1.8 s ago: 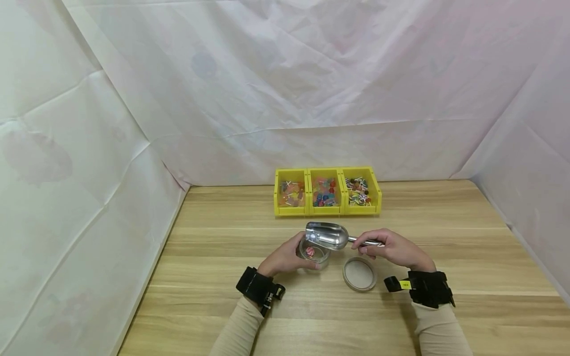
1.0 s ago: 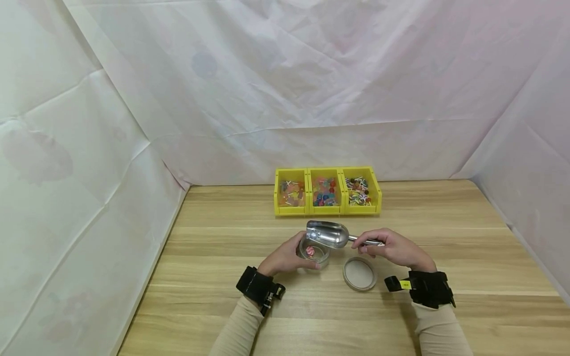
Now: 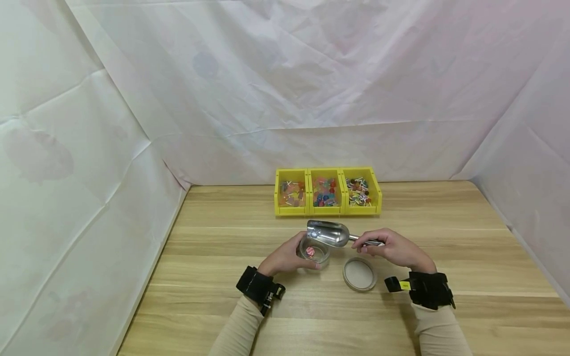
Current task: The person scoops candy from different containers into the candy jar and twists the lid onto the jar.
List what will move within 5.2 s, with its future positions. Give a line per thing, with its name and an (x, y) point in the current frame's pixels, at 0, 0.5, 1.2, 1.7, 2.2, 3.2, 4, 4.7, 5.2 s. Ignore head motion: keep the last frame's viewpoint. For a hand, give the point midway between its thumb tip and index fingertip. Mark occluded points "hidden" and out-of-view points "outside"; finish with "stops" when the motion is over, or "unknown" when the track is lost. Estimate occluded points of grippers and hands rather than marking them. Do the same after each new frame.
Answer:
blue and white lollipop: (315, 234) (315, 234) (316, 235) (315, 235) (315, 236) (315, 256) stops
right hand: (359, 250) (359, 250) (359, 249) (359, 248) (359, 249) (358, 248) (354, 247) (354, 244) (354, 239)

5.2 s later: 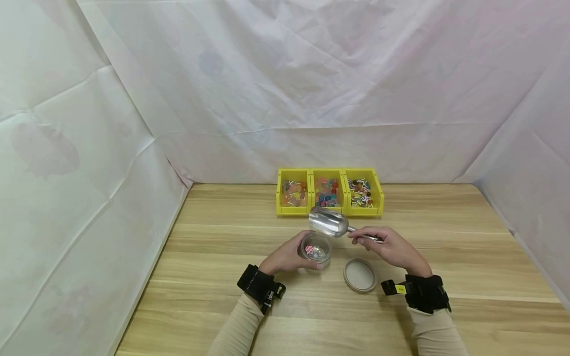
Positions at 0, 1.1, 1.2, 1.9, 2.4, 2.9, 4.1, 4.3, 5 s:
metal scoop: (336, 224) (341, 212) (341, 212) (340, 212) (334, 211) (325, 210) (316, 208) stops
left hand: (320, 251) (319, 248) (317, 247) (307, 233) (309, 230) (321, 237) (329, 239) (327, 236) (324, 237)
right hand: (356, 240) (356, 229) (356, 229) (354, 228) (347, 228) (336, 229) (324, 225) stops

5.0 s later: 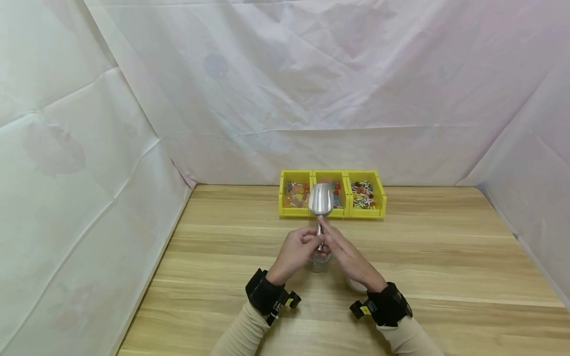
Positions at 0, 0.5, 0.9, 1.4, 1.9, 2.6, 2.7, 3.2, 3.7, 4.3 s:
metal scoop: (321, 207) (305, 203) (295, 201) (294, 202) (292, 204) (295, 205) (294, 205) (294, 203) stops
left hand: (326, 238) (309, 229) (299, 223) (294, 223) (293, 223) (294, 223) (294, 223) (293, 219) (292, 214) (294, 213)
right hand: (325, 227) (341, 220) (345, 221) (350, 225) (370, 221) (396, 213) (395, 213) (392, 210) stops

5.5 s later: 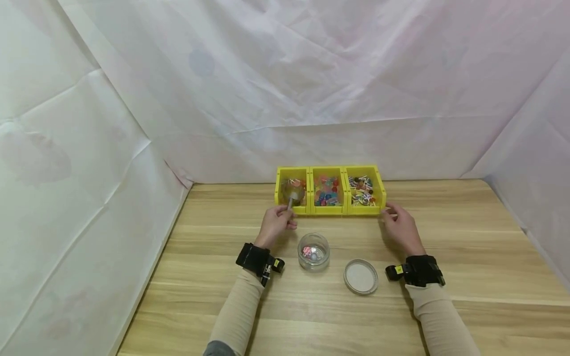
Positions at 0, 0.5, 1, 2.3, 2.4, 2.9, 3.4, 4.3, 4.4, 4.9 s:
metal scoop: (292, 197) (294, 197) (292, 196) (290, 197) (290, 197) (289, 197) (288, 199) (286, 202) stops
peach-colored lollipop: hidden hidden (297, 181) (296, 183) (296, 183) (296, 183) (297, 185) (295, 188) (295, 188) (294, 193)
left hand: (291, 210) (292, 209) (288, 208) (284, 213) (284, 213) (283, 213) (281, 215) (278, 222) (278, 222) (274, 227)

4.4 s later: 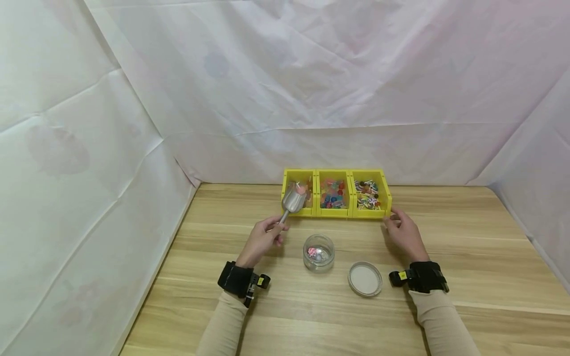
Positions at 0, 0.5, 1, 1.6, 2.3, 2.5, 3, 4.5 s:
metal scoop: (292, 204) (291, 207) (292, 210) (295, 213) (298, 219) (298, 220) (297, 220) (302, 222)
peach-colored lollipop: (302, 190) (301, 194) (303, 196) (307, 200) (314, 207) (314, 208) (314, 207) (319, 209)
left hand: (284, 223) (281, 227) (280, 230) (283, 232) (284, 238) stops
right hand: (390, 213) (389, 214) (390, 216) (392, 220) (383, 222) (368, 225) (339, 245) (329, 249)

